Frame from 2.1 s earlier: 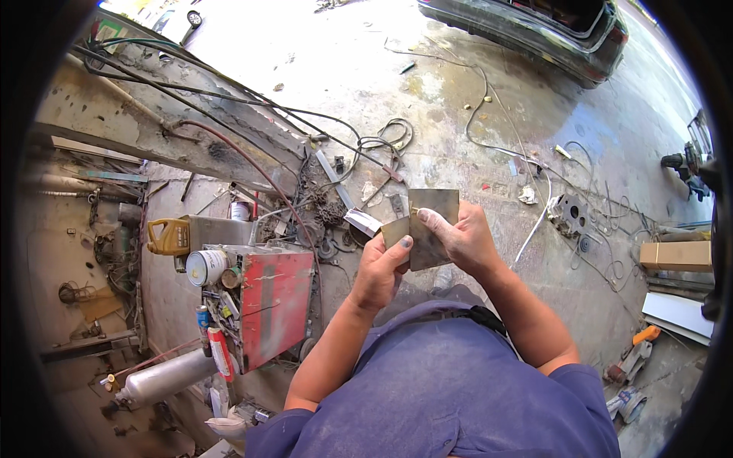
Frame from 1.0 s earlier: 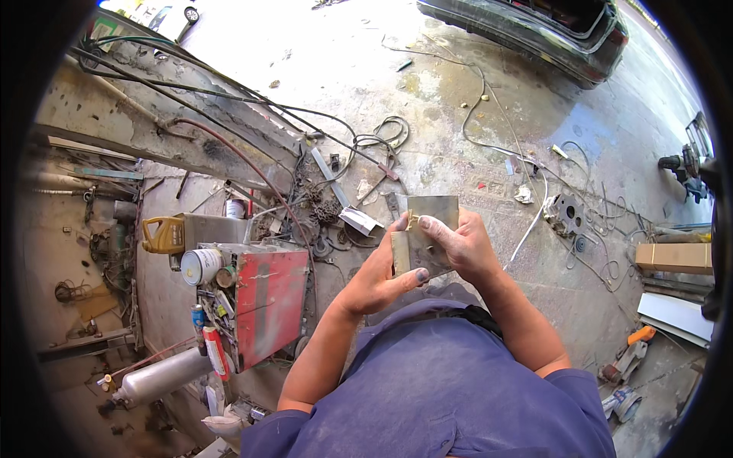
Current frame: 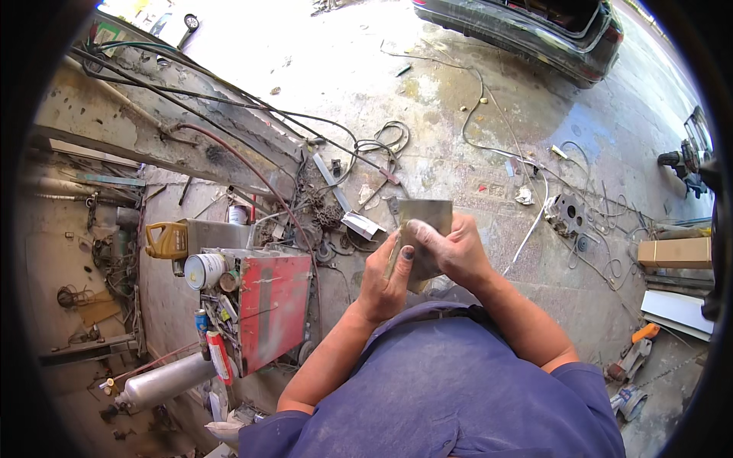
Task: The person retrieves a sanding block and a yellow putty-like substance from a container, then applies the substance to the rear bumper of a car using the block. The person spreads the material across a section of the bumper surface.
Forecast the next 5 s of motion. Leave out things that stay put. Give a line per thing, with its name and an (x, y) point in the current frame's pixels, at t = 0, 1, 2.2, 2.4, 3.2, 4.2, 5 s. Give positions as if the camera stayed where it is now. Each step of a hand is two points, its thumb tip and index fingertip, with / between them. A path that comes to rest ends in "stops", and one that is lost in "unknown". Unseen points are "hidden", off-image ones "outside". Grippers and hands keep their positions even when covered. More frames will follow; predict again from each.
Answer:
flat metal putty spreader: (394, 252) (386, 262) (376, 246) (390, 253) (405, 284) (390, 270) (408, 299)
flat metal putty spreader: (425, 236) (415, 244) (438, 243) (434, 248) (422, 256) (426, 251) (403, 261)
left hand: (411, 248)/(417, 232) (402, 260)/(409, 241) (365, 244)/(379, 212) (385, 241)/(384, 224) (425, 274)/(425, 263) (407, 288)/(412, 250) (422, 293)/(421, 250)
right hand: (413, 229)/(411, 237) (407, 234)/(401, 234) (433, 225)/(424, 221) (431, 233)/(422, 228) (410, 255)/(408, 259) (409, 249)/(405, 250) (398, 262)/(400, 263)

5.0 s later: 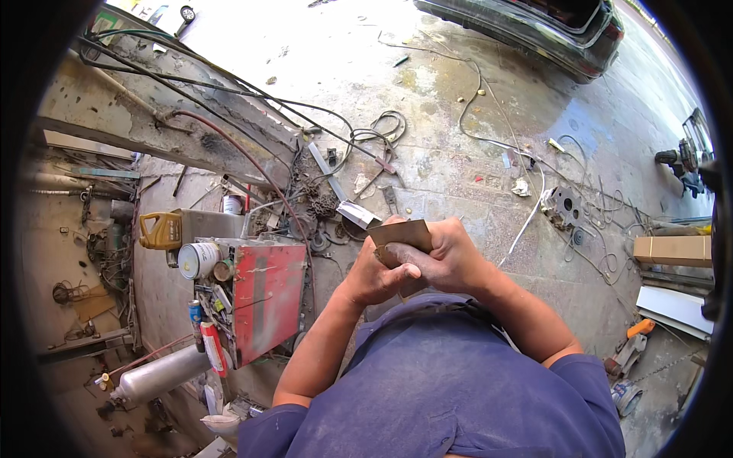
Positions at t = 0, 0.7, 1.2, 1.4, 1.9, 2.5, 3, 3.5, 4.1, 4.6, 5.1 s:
flat metal putty spreader: (407, 284) (400, 244) (387, 221) (384, 221) (386, 214) (390, 213) (392, 212) (394, 242) (397, 231) (392, 235) (392, 222)
flat metal putty spreader: (402, 244) (433, 220) (405, 261) (445, 220) (414, 232) (414, 228) (452, 222) (449, 227) (445, 227) (440, 231) (428, 240)
left hand: (422, 277)/(420, 235) (398, 254)/(417, 217) (356, 220)/(403, 200) (340, 204)/(373, 179) (384, 214)/(395, 183) (396, 214)/(406, 186) (365, 207)/(364, 176) (375, 239)/(413, 218) (358, 208)/(406, 196) (353, 211)/(403, 199) (349, 204)/(411, 185)
right hand: (398, 245)/(399, 246) (414, 222)/(414, 225) (400, 250)/(400, 251) (435, 207)/(431, 212) (415, 215)/(414, 220) (413, 214)/(410, 212) (443, 205)/(438, 200) (440, 220)/(434, 213) (440, 215)/(437, 206) (434, 220)/(430, 208) (424, 228)/(420, 217)

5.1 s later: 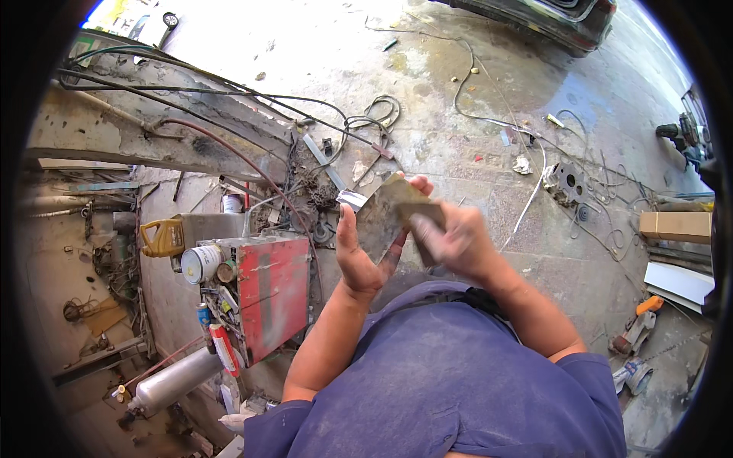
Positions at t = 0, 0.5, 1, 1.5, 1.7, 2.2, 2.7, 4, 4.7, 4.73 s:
flat metal putty spreader: (384, 214) (380, 208) (377, 200) (379, 207) (387, 203) (399, 244) (403, 227) (406, 259) (410, 268) (410, 268)
flat metal putty spreader: (424, 230) (398, 254) (400, 234) (418, 225) (442, 198) (428, 210) (432, 209) (405, 215) (398, 227) (400, 226)
left hand: (336, 200)/(402, 174) (316, 205)/(394, 169) (313, 201)/(393, 167) (336, 195)/(377, 173) (361, 203)/(380, 179) (404, 230)/(410, 204) (441, 245)/(425, 208) (430, 253)/(416, 194) (418, 252)/(428, 204) (417, 248)/(427, 202)
right hand: (418, 218)/(413, 207) (392, 246)/(391, 236) (395, 229)/(390, 222) (408, 217)/(403, 207) (439, 174)/(432, 171) (423, 194)/(418, 191) (421, 199)/(417, 195) (403, 209)/(402, 210) (394, 235)/(387, 227) (395, 233)/(388, 225)

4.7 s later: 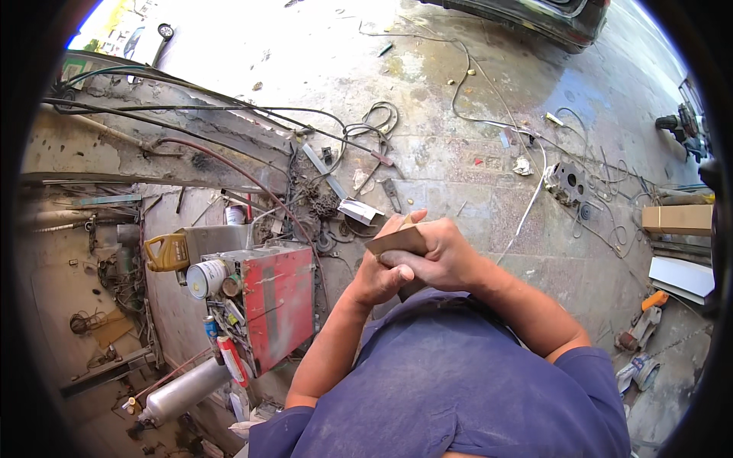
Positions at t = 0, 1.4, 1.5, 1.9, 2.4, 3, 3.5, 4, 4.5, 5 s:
flat metal putty spreader: (408, 289) (430, 259) (400, 229) (398, 241) (387, 242) (360, 267) (292, 295) (268, 300) (234, 291) (238, 295)
flat metal putty spreader: (397, 247) (431, 221) (452, 201) (423, 222) (435, 222) (327, 248) (251, 299) (260, 339) (247, 322) (238, 316)
left hand: (413, 271)/(424, 220) (407, 239)/(418, 230) (374, 216)/(383, 208) (369, 208)/(373, 204) (365, 245)/(362, 222) (322, 263)/(335, 257) (248, 316)/(258, 303) (257, 346)/(250, 340) (233, 335)/(239, 317) (227, 326)/(233, 317)
right hand: (393, 255)/(385, 247) (424, 211)/(421, 218) (453, 180)/(444, 185) (421, 223)/(414, 214) (438, 204)/(429, 187) (378, 269)/(379, 238) (315, 294)/(301, 283) (268, 309)/(266, 291) (238, 301)/(239, 291) (249, 295)/(238, 291)

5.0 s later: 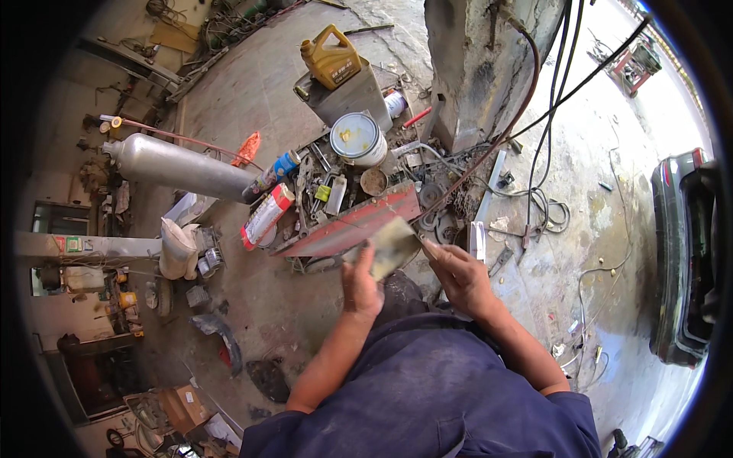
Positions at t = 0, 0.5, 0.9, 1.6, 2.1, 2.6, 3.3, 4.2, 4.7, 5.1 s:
flat metal putty spreader: (426, 245) (428, 183) (410, 164) (395, 154) (397, 156) (400, 149) (394, 142) hidden hidden hidden
flat metal putty spreader: (386, 248) (305, 164) (302, 141) (346, 120) (347, 124) (347, 126) (314, 161) hidden hidden hidden
round putty can lid: (354, 135) (354, 135) (354, 135) (358, 136) (360, 138) (354, 130) (323, 158) (325, 167) stops
left hand: (363, 241)/(373, 236) (298, 166)/(286, 158) (293, 146)/(294, 135) (365, 172)/(350, 120) (367, 171)/(354, 125) (353, 155)/(350, 129) (325, 176)/(319, 161) (363, 173)/(343, 127) stops
right hand: (439, 264)/(433, 245) (433, 179)/(432, 180) (420, 157)/(415, 158) (397, 156)/(402, 150) (397, 153)/(398, 151) (399, 148)/(401, 143) (396, 148)/(398, 138) (368, 158)/(373, 161) (374, 165)/(377, 168) (367, 166)/(373, 172)

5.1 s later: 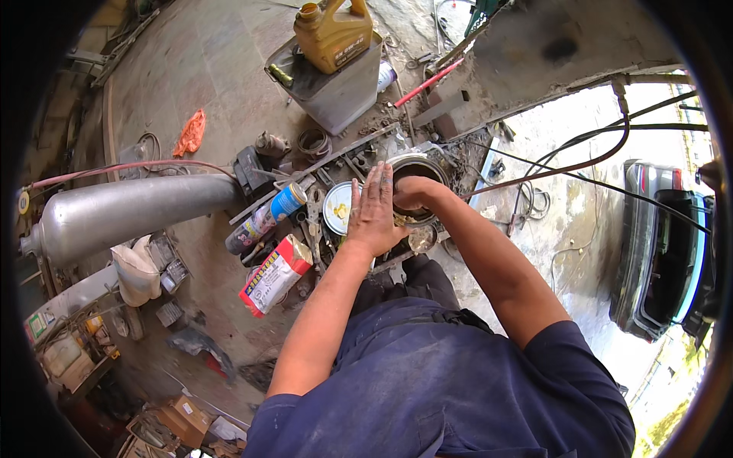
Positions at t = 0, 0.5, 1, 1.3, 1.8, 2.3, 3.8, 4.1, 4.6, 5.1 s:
flat metal putty spreader: hidden (401, 200) (439, 206) (488, 205) (512, 326) (517, 346) (468, 306) (379, 272) (279, 304) (286, 287)
flat metal putty spreader: hidden hidden (357, 172) (398, 212) (455, 290) (473, 338) (400, 320) (364, 313) (300, 330) (303, 314)
left hand: (410, 227)/(385, 165) (409, 226)/(384, 164) (383, 224)/(348, 171) (366, 218)/(356, 181) (441, 284)/(472, 261) (451, 332)/(482, 321) (374, 325)/(394, 299) (342, 314)/(360, 294) (283, 335)/(287, 315) (286, 319)/(291, 299)
right hand: (396, 200)/(399, 202) (404, 202)/(402, 198) (452, 207)/(441, 188) (502, 228)/(498, 191) (510, 342)/(516, 353) (523, 354)/(519, 364) (474, 322)/(474, 303) (410, 293)/(390, 283) (370, 210)/(370, 215) (363, 215)/(363, 215)

